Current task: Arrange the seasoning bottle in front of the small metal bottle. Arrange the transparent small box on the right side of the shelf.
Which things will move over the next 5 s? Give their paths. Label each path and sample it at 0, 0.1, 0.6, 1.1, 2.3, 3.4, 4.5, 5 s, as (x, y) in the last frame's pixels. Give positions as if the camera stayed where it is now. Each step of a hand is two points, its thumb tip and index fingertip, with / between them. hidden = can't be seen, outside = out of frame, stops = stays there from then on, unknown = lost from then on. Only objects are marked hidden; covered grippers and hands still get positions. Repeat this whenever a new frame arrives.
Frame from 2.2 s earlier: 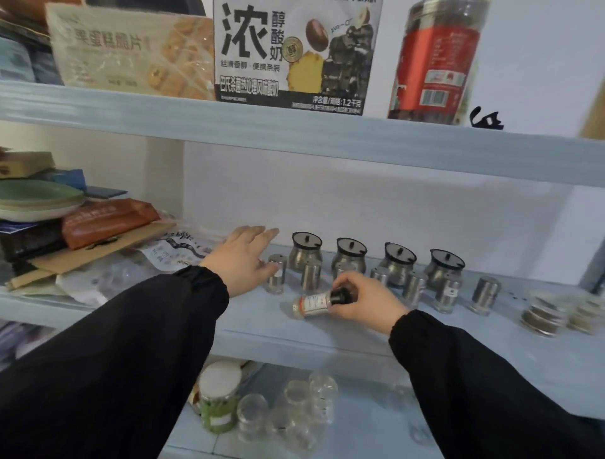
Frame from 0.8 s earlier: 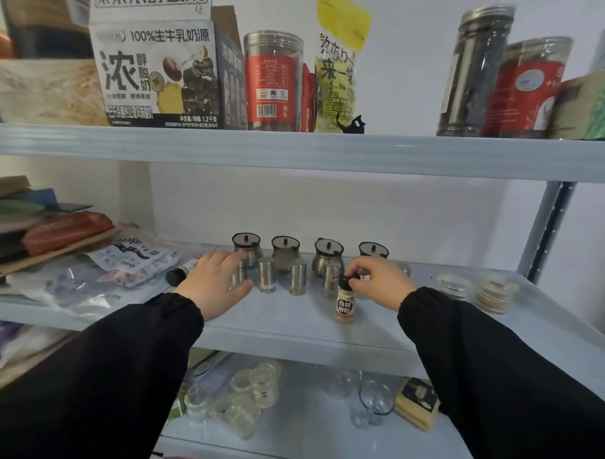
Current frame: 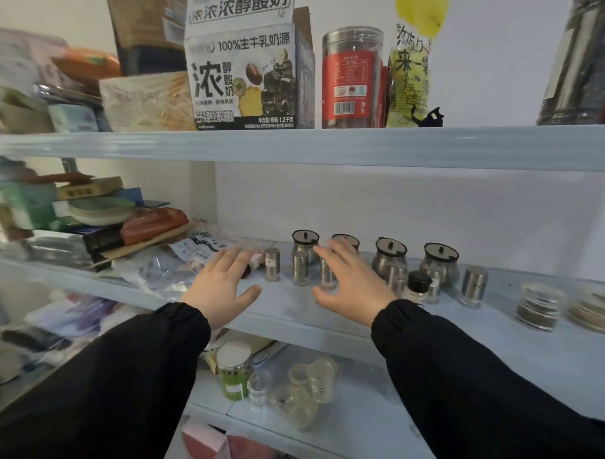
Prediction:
white pepper bottle with black cap: (415, 292) (415, 292) (415, 292) (415, 292) (415, 292) (414, 301) stops
black pepper bottle with black cap: (251, 265) (251, 265) (235, 272) (224, 251) (369, 295) (375, 293) (382, 301) (382, 301)
small transparent round box of dark spice: (540, 307) (540, 307) (540, 307) (540, 307) (540, 307) (540, 307) (536, 306) (501, 322)
left hand: (257, 283)/(250, 245) (238, 281)/(231, 245) (181, 272)/(181, 238) (177, 263)/(180, 236) (304, 284)/(303, 263) (373, 284)/(381, 269) (433, 276)/(433, 231) (440, 280)/(435, 236)
right hand: (314, 286)/(317, 243) (291, 286)/(295, 245) (241, 269)/(228, 259) (223, 260)/(219, 248) (374, 286)/(369, 272) (416, 300)/(414, 272) (536, 322)/(540, 291) (511, 326)/(513, 306)

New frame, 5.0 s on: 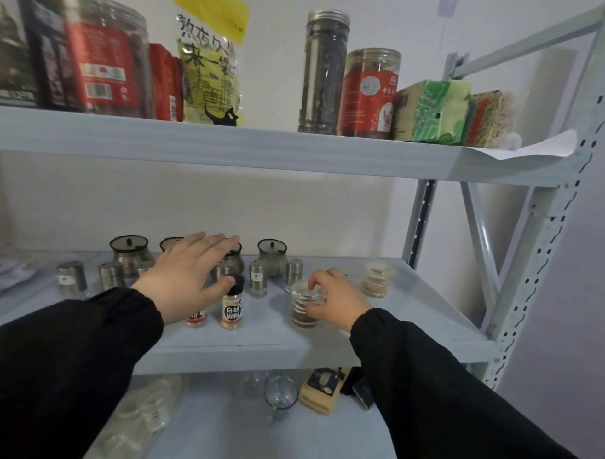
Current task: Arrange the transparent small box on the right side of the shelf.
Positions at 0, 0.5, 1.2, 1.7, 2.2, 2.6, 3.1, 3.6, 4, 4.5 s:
small transparent round box of light spice: (376, 279) (366, 287) (350, 301) (337, 306) (337, 309) (326, 309) stops
left hand: (231, 277)/(234, 233) (229, 273)/(232, 230) (209, 274)/(209, 236) (219, 278)/(218, 239) (204, 271)/(202, 239) (175, 260)/(172, 223) (187, 265)/(188, 231) (166, 262)/(167, 230) (111, 254)/(115, 230) (103, 251)/(111, 226)
right hand: (309, 307)/(310, 289) (342, 269)/(352, 248) (347, 301)/(355, 283) (335, 311)/(345, 288) (333, 307)/(343, 288) (300, 252)/(294, 241) (287, 268)/(285, 262) (263, 256)/(261, 240) (254, 271)/(249, 263) (215, 262)/(219, 256)

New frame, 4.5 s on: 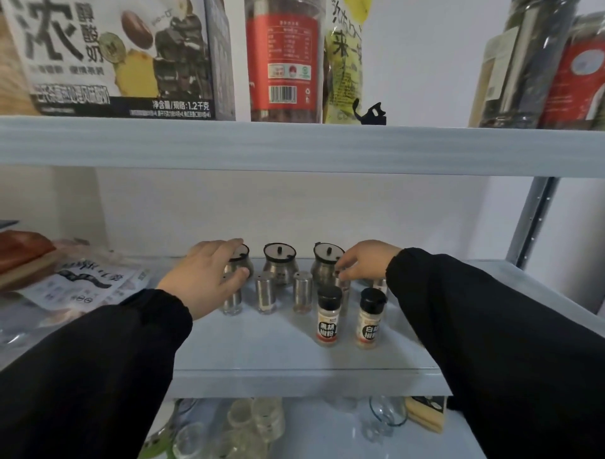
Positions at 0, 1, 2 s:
left hand: (245, 267)/(239, 238) (185, 266)/(183, 244) (187, 278)/(186, 281)
right hand: (339, 274)/(335, 265) (296, 283)/(294, 276) (258, 277)/(257, 270)

